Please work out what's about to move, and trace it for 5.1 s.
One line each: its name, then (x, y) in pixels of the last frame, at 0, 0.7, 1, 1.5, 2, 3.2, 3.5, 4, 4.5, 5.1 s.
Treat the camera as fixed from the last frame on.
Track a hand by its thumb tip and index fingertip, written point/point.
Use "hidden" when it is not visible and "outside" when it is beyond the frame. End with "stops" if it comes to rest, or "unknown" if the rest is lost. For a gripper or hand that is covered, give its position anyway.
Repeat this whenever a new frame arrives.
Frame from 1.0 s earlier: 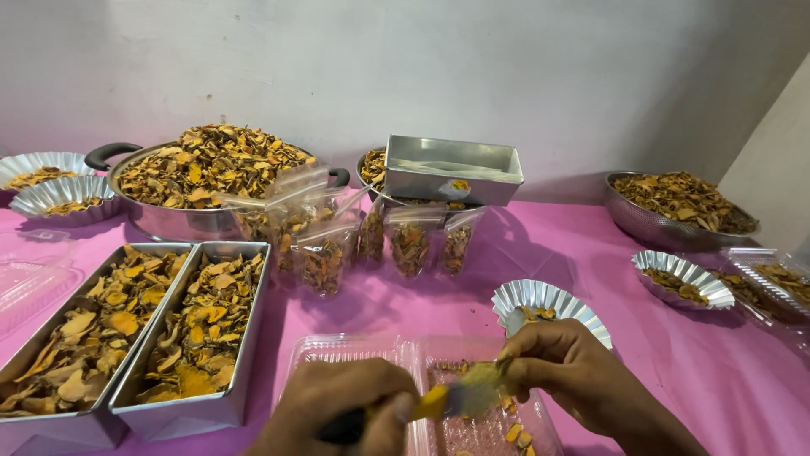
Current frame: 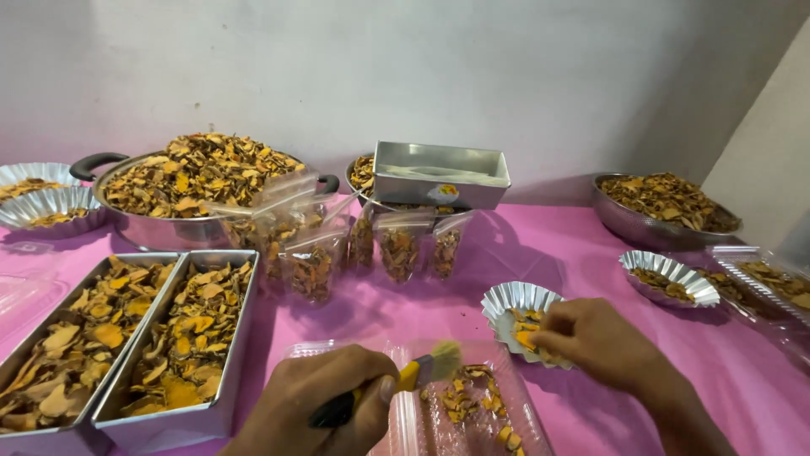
paintbrush with yellow and black handle: (404, 377) (408, 390) (411, 391) (409, 394) (421, 386) (414, 372) (414, 376) (411, 385) (404, 387) (409, 376)
dried turmeric slice: hidden hidden hidden hidden hidden hidden hidden (482, 372) (493, 370) (559, 333)
left hand: (390, 386)/(392, 385) (410, 405)/(405, 402) (405, 405)/(404, 399) (406, 402)/(404, 401) (407, 402)/(420, 402) (390, 363)/(404, 391) (396, 370)/(403, 385) (388, 386)/(400, 392) (364, 367)/(392, 382) (372, 356)/(391, 388)
right hand: (530, 345)/(543, 358) (476, 396)/(459, 385) (477, 408)/(463, 397) (479, 403)/(473, 393) (483, 369)/(480, 369) (560, 320)/(559, 304) (514, 414)/(505, 410) (488, 384)/(485, 385) (504, 360)/(497, 360) (558, 333)/(560, 340)

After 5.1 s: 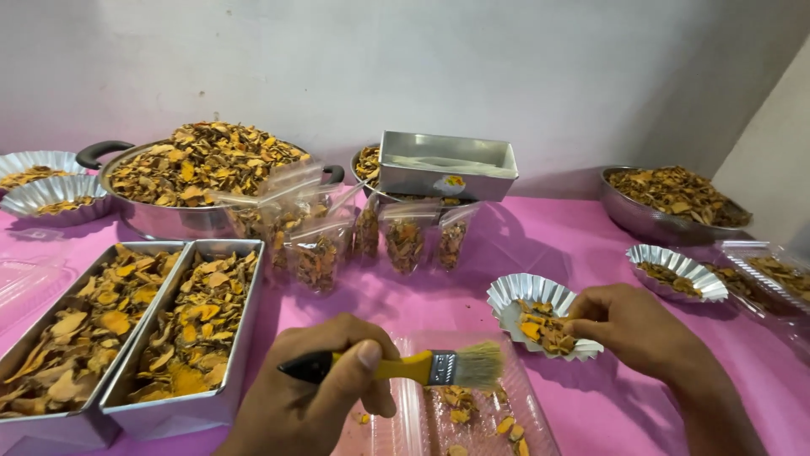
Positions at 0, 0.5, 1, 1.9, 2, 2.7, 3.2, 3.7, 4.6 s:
paintbrush with yellow and black handle: (411, 367) (421, 372) (430, 372) (428, 375) (421, 363) (403, 400) (400, 391) (409, 386) (407, 370)
dried turmeric slice: hidden hidden (508, 354) (562, 319) hidden hidden hidden hidden hidden
dried turmeric slice: hidden hidden hidden hidden hidden hidden (474, 391) (491, 357) hidden
left hand: (374, 347)/(393, 380) (397, 365)/(409, 379) (398, 382)/(418, 394) (407, 365)/(421, 379) (399, 360)/(412, 371) (382, 384)/(383, 404) (370, 380)/(389, 398) (378, 382)/(402, 404) (391, 367)/(393, 372)
right hand: (561, 327)/(563, 334) (511, 436)/(515, 435) (503, 372)/(493, 366) (561, 325)/(556, 323) (563, 318)/(563, 324) outside (483, 397)/(473, 403) (500, 356)/(496, 365) (495, 373)/(485, 362)

